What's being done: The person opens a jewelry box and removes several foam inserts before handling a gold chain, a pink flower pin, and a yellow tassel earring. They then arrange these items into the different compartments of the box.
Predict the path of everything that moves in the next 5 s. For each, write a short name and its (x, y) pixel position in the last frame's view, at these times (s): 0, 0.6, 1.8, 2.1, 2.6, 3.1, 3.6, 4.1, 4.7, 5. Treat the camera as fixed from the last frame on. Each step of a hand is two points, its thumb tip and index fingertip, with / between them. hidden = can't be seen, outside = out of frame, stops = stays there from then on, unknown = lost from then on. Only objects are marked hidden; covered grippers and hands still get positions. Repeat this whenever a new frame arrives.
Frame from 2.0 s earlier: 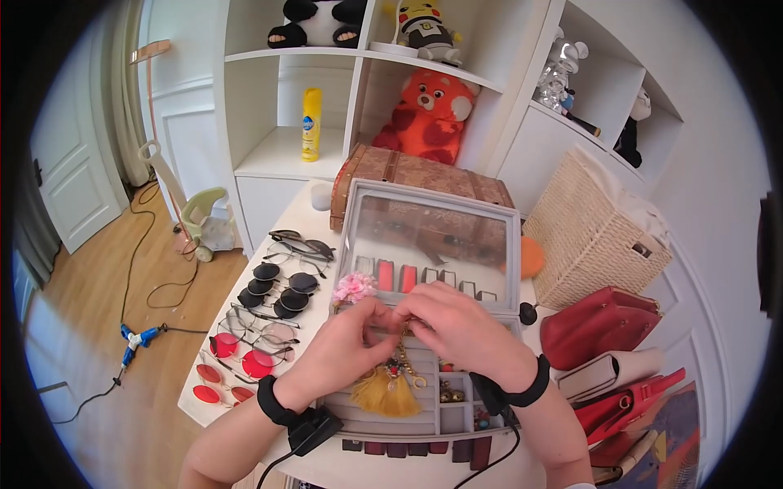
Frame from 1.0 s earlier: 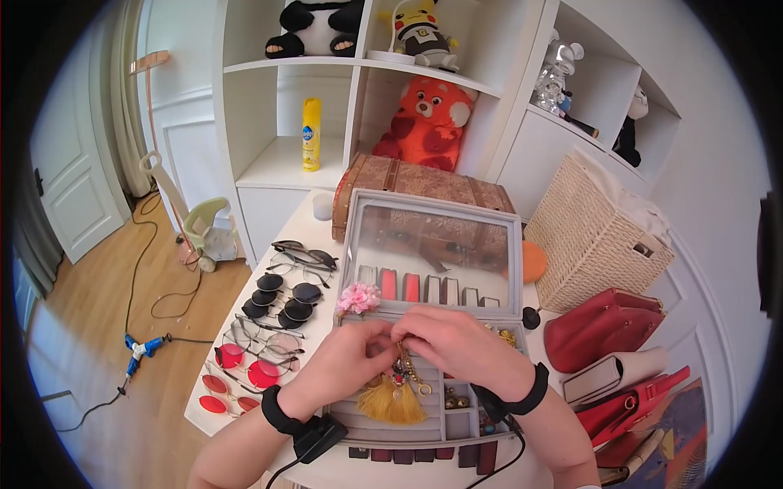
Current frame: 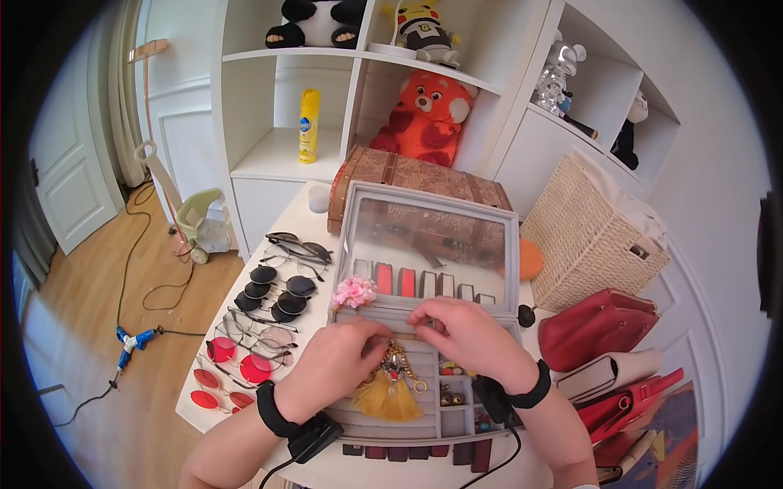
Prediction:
right hand: (424, 327)/(418, 320) (415, 331)/(409, 324) (413, 336)/(400, 326) (404, 345)/(408, 341) (404, 326)/(409, 321) (404, 319)/(410, 312) (404, 327)/(403, 319) (404, 340)/(406, 332) (402, 330)/(406, 327) (409, 331)/(410, 315)

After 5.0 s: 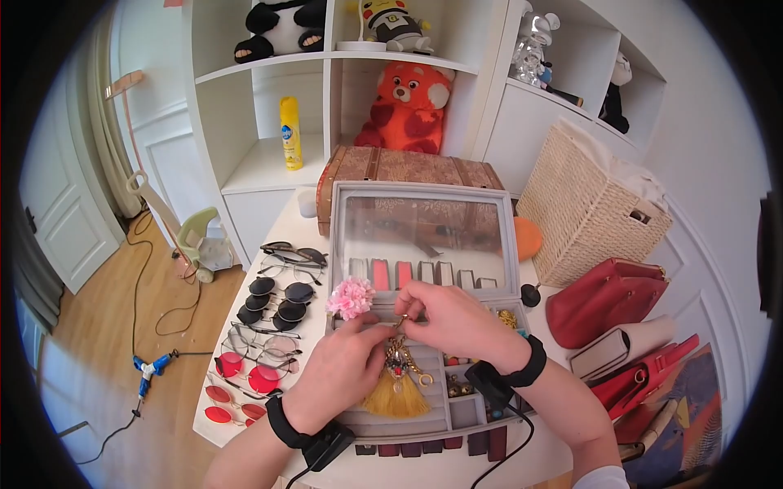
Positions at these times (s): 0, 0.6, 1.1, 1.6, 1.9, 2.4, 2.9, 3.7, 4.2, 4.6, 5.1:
left hand: (382, 347)/(392, 336) (378, 344)/(383, 327) (380, 343)/(383, 319) (385, 344)/(385, 331) (385, 346)/(390, 332) (385, 346)/(391, 336) (384, 347)/(390, 337) (385, 343)/(384, 334) (384, 348)/(383, 340) (385, 349)/(387, 340) (380, 344)/(379, 338)
right hand: (408, 325)/(407, 308) (399, 322)/(397, 312) (406, 326)/(401, 311) (408, 322)/(406, 314) (411, 329)/(402, 323) (418, 339)/(407, 330) (411, 334)/(414, 326) (402, 323)/(405, 314) (399, 323)/(407, 316) (406, 332)/(405, 321) (403, 327)/(405, 319)

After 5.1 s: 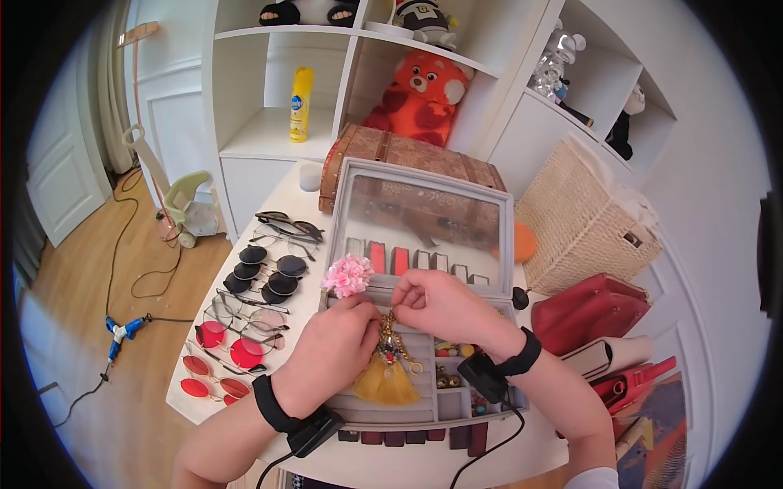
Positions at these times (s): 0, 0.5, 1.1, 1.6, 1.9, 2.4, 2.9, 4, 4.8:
left hand: (377, 327)/(375, 321) (374, 327)/(381, 320) (373, 328)/(380, 321) (370, 325)/(373, 316) (370, 326)/(376, 317) (377, 330)/(374, 322) (375, 327)/(375, 319) (359, 346)/(349, 342) (363, 353)/(352, 348)
right hand: (400, 312)/(401, 304) (393, 319)/(395, 309) (404, 306)/(406, 304) (392, 315)/(405, 319) (395, 322)/(401, 322) (393, 322)/(398, 317) (398, 318)/(404, 317) (434, 370)/(437, 361) (425, 368)/(435, 359)

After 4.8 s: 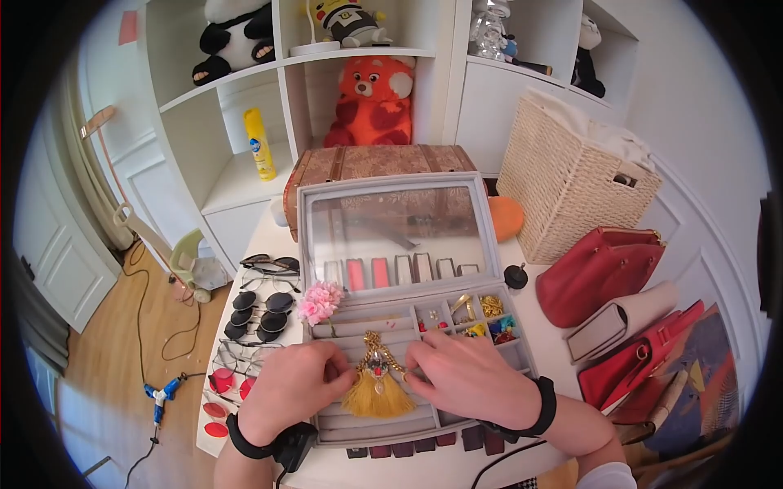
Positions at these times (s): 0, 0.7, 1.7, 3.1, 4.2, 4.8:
left hand: (347, 373)/(338, 370) (344, 376)/(339, 369) (344, 375)/(340, 367) (339, 380)/(341, 372) (339, 382)/(343, 369) (344, 353)/(345, 345)
right hand: (413, 376)/(423, 365) (413, 381)/(418, 366) (415, 376)/(418, 366) (421, 374)/(427, 367) (422, 370)/(430, 367) (403, 325)/(406, 324)

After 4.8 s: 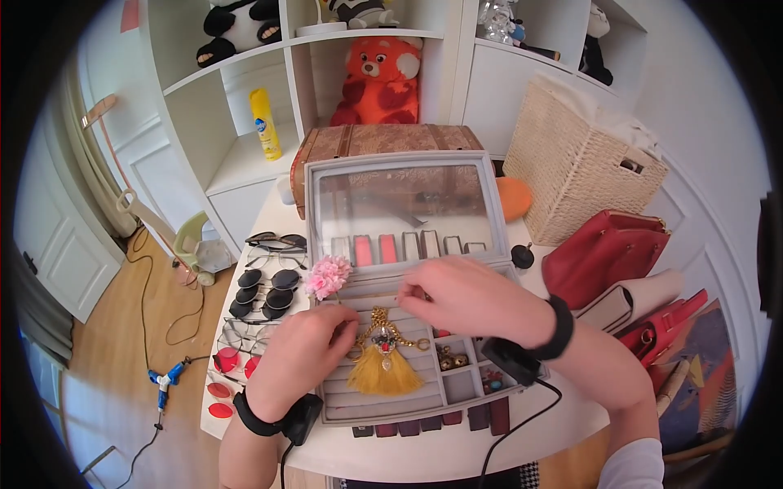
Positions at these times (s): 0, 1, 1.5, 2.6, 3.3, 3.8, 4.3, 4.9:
gold chain bracelet: (380, 320) (374, 319) (380, 318) (379, 305) (372, 301) (372, 302) (388, 294) (388, 242)
right hand: (411, 300)/(414, 299) (385, 315)/(387, 302) (399, 304)/(387, 299) (394, 285)/(395, 274) (376, 301)/(361, 291) (390, 276)/(375, 273) (401, 283)/(396, 268) (392, 212)/(392, 198)

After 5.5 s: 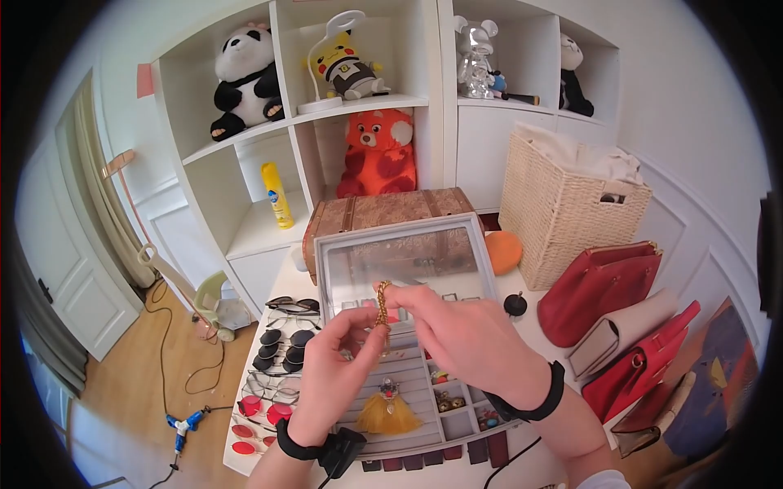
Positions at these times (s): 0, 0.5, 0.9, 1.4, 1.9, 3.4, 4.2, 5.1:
gold chain bracelet: (382, 306) (388, 313) (386, 328) (325, 338) (319, 334) (325, 338) (328, 328) (337, 332)
small red earring: hidden hidden hidden hidden hidden (466, 361) (435, 377) (382, 363)
left hand: (384, 338)/(374, 315) (397, 350)/(396, 327) (395, 355)/(403, 334) (322, 331)/(341, 333) (316, 323)/(334, 325) (322, 327)/(337, 331) (330, 326)/(342, 324) (339, 334)/(349, 327)
right hand: (415, 325)/(395, 293) (415, 329)/(399, 296) (405, 334)/(403, 312) (481, 357)/(473, 345) (506, 340)/(504, 330) (473, 349)/(466, 341) (446, 373)/(442, 368) (391, 367)/(388, 359)

